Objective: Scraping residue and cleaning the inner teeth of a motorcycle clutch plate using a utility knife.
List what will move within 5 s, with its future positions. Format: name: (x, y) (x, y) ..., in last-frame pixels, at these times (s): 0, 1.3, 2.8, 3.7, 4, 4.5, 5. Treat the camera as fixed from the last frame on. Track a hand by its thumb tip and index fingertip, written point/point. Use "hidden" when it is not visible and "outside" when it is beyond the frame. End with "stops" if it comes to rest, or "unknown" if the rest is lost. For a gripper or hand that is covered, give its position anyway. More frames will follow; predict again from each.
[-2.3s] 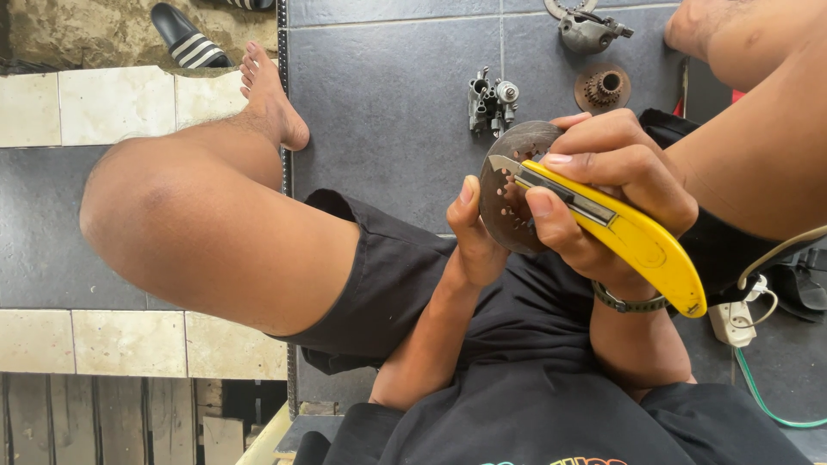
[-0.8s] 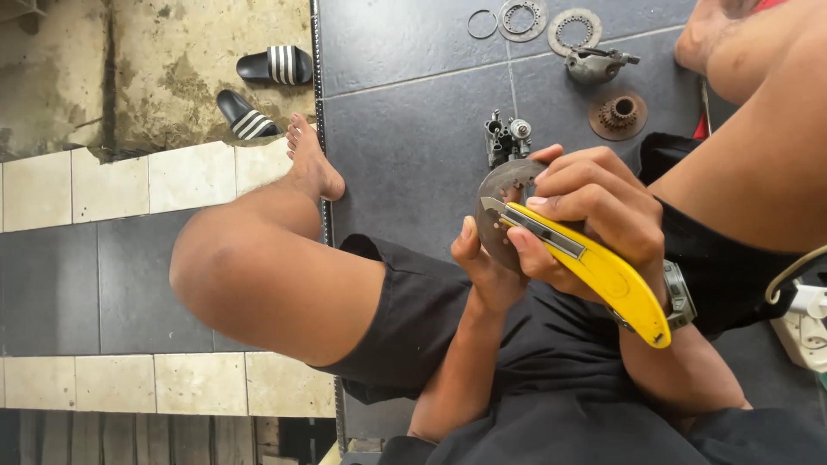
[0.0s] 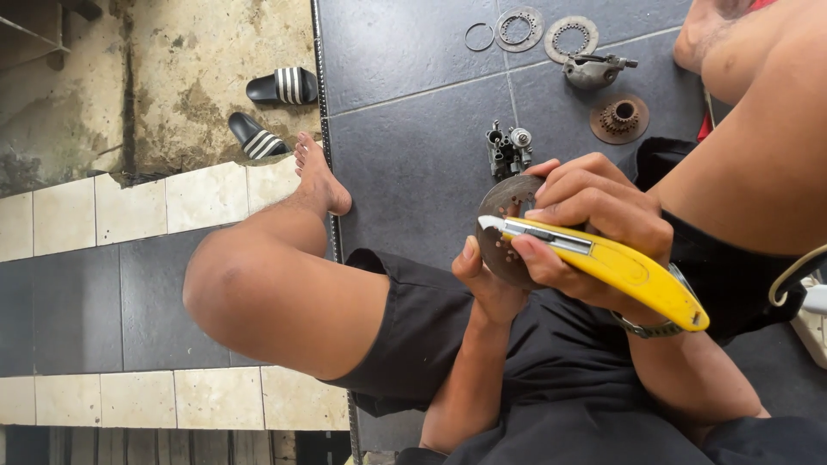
toothed metal clutch plate: (514, 230) (511, 234) (512, 234) (513, 234) (521, 226) (536, 219) (549, 218)
yellow utility knife: (607, 262) (616, 255) (620, 262) (612, 257) (640, 241) (649, 230) (676, 214)
left hand: (466, 242)/(524, 191) (464, 247)/(522, 196) (469, 253)/(535, 184) (469, 256)/(541, 170) (469, 261)/(508, 159) (527, 241)/(503, 162) (444, 236)/(519, 162)
right hand: (517, 245)/(535, 231) (524, 247)/(535, 240) (524, 251)/(537, 242) (528, 240)/(538, 231) (571, 213)/(584, 193) (597, 207)/(597, 177) (627, 177)/(615, 164)

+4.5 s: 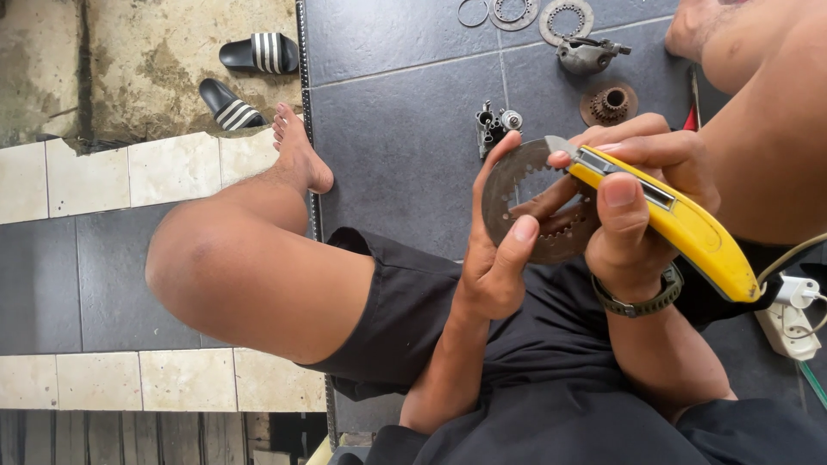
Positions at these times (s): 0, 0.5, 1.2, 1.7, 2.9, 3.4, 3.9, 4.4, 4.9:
toothed metal clutch plate: (543, 201) (556, 201) (558, 206) (572, 213) (568, 207) (566, 210) (566, 210) (564, 214) (553, 215)
yellow utility knife: (668, 216) (695, 200) (711, 207) (722, 217) (727, 206) (721, 203) (720, 202) (721, 199) (707, 209)
left hand: (530, 225)/(508, 139) (443, 218)/(523, 140) (446, 216)/(514, 143) (414, 317)/(537, 144) (538, 280)/(534, 143) (544, 282)/(529, 145) (544, 281)/(527, 145) (517, 239)/(521, 152) (476, 238)/(511, 150)
right hand: (616, 189)/(613, 158) (645, 158)/(631, 144) (675, 172)/(645, 148) (719, 197)/(676, 157) (713, 177)/(665, 146) (704, 173)/(654, 145) (702, 167)/(653, 143) (699, 162)/(651, 143) (666, 174)/(641, 146)

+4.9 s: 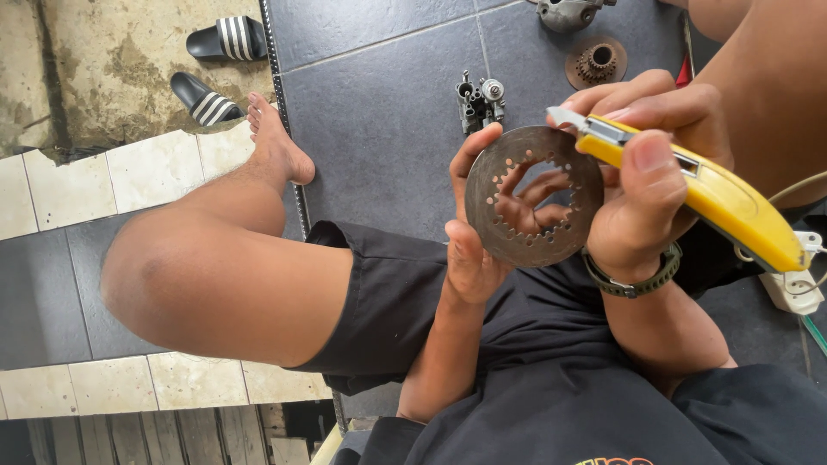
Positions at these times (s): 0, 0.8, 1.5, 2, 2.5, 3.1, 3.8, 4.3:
toothed metal clutch plate: (534, 198) (507, 201) (506, 204) stops
yellow utility knife: (698, 183) (645, 205) (641, 215) (633, 222) (629, 222) (628, 224) (623, 230) (623, 231)
left hand: (455, 227)/(489, 127) (418, 243)/(489, 124) (418, 247)/(487, 128) (416, 249)/(485, 128) stops
right hand: (651, 147)/(624, 117) (554, 172)/(570, 147) (548, 182)/(571, 167) (542, 186)/(565, 175) (533, 188)/(558, 178) (533, 198)/(555, 181) stops

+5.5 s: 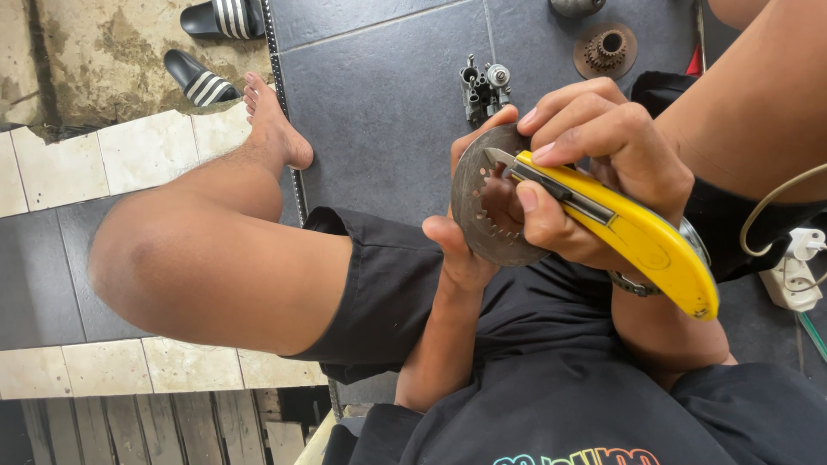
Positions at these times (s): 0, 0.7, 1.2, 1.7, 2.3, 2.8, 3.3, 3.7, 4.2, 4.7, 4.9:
toothed metal clutch plate: (504, 196) (496, 196) (489, 196) (486, 198) (488, 199) (489, 198) (488, 198) (488, 198) (491, 197) (486, 194) (485, 193)
yellow utility knife: (620, 222) (610, 230) (603, 234) (603, 237) (605, 234) (606, 232) (604, 231) (606, 234) (635, 213) (625, 204) (614, 204)
left hand: (417, 231)/(504, 119) (412, 214)/(504, 121) (411, 210)/(495, 123) (407, 206)/(496, 126) (409, 203)/(499, 126) (408, 203)/(497, 125) (406, 202)/(499, 124) (408, 202)/(500, 127) (400, 192)/(503, 122) (392, 185)/(502, 125) (392, 180)/(497, 119)
right hand: (530, 182)/(553, 157) (519, 180)/(538, 162) (510, 189)/(522, 167) (507, 197)/(518, 174) (506, 195)/(517, 172) (511, 190)/(521, 169) (512, 184)/(524, 170) (504, 192)/(517, 175) (548, 169)/(569, 132) (532, 166)/(557, 125) (520, 166)/(543, 128)

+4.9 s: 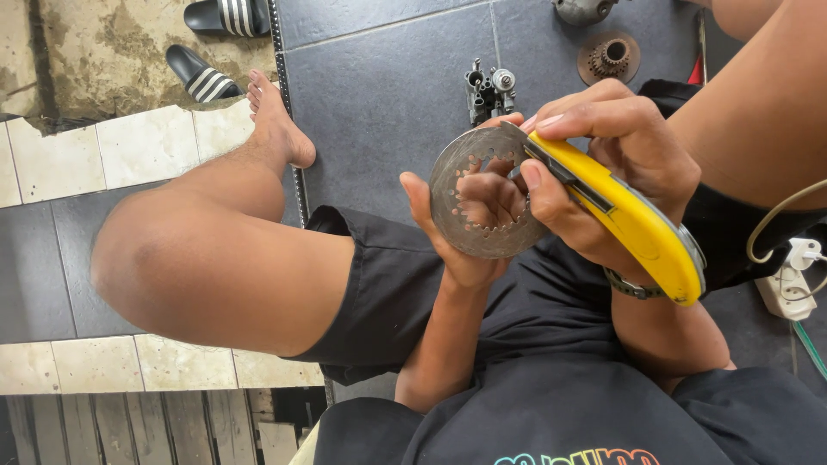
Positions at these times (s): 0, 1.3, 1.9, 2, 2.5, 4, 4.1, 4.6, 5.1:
yellow utility knife: (624, 207) (624, 188) (651, 188) (643, 188) (644, 195) (630, 196) (630, 193) (620, 197) (618, 200)
left hand: (398, 178)/(506, 120) (401, 184)/(505, 124) (400, 188)/(504, 125) (403, 190)/(504, 126) (409, 190)/(506, 129) stops
right hand: (530, 167)/(556, 129) (517, 178)/(522, 145) (529, 175)/(549, 146) (524, 177)/(539, 151) (520, 186)/(535, 159) (518, 189)/(531, 166) (519, 187)/(538, 159) (507, 193)/(527, 167) (502, 193)/(523, 172)

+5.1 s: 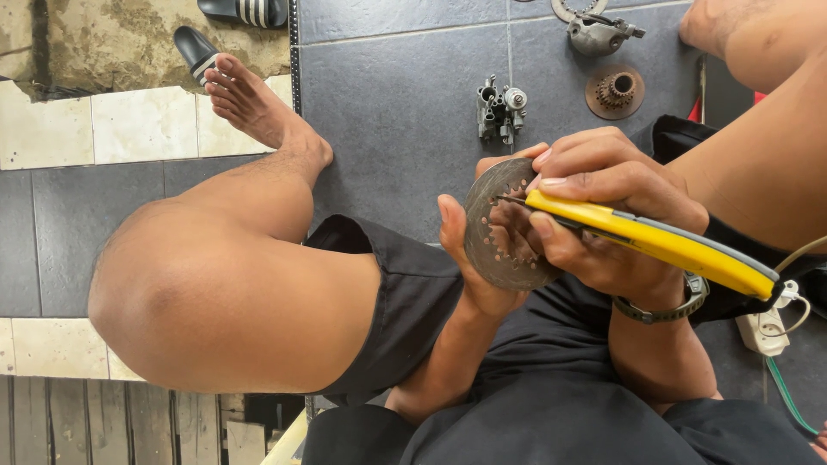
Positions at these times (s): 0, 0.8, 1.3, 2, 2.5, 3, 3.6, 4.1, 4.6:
toothed metal clutch plate: (514, 223) (514, 222) (514, 222) (517, 219) (517, 219) (514, 219) (514, 221) (522, 222) (556, 236)
yellow utility knife: (646, 234) (642, 230) (637, 233) (636, 232) (634, 235) (633, 235) (634, 240) (678, 224) (745, 249)
left hand: (437, 200)/(532, 154) (440, 197)/(532, 151) (441, 199)/(533, 151) (445, 196)/(536, 149) (446, 194)/(537, 153) (443, 196)/(534, 149) (441, 198)/(533, 153) (439, 198)/(531, 145) (470, 212)/(546, 148)
right hand: (528, 215)/(554, 197) (531, 215)/(557, 190) (526, 213)/(550, 188) (527, 210)/(550, 185) (523, 208)/(548, 189) (523, 214)/(550, 193) (525, 218)/(552, 197) (567, 197)/(596, 167) (635, 219)/(678, 180)

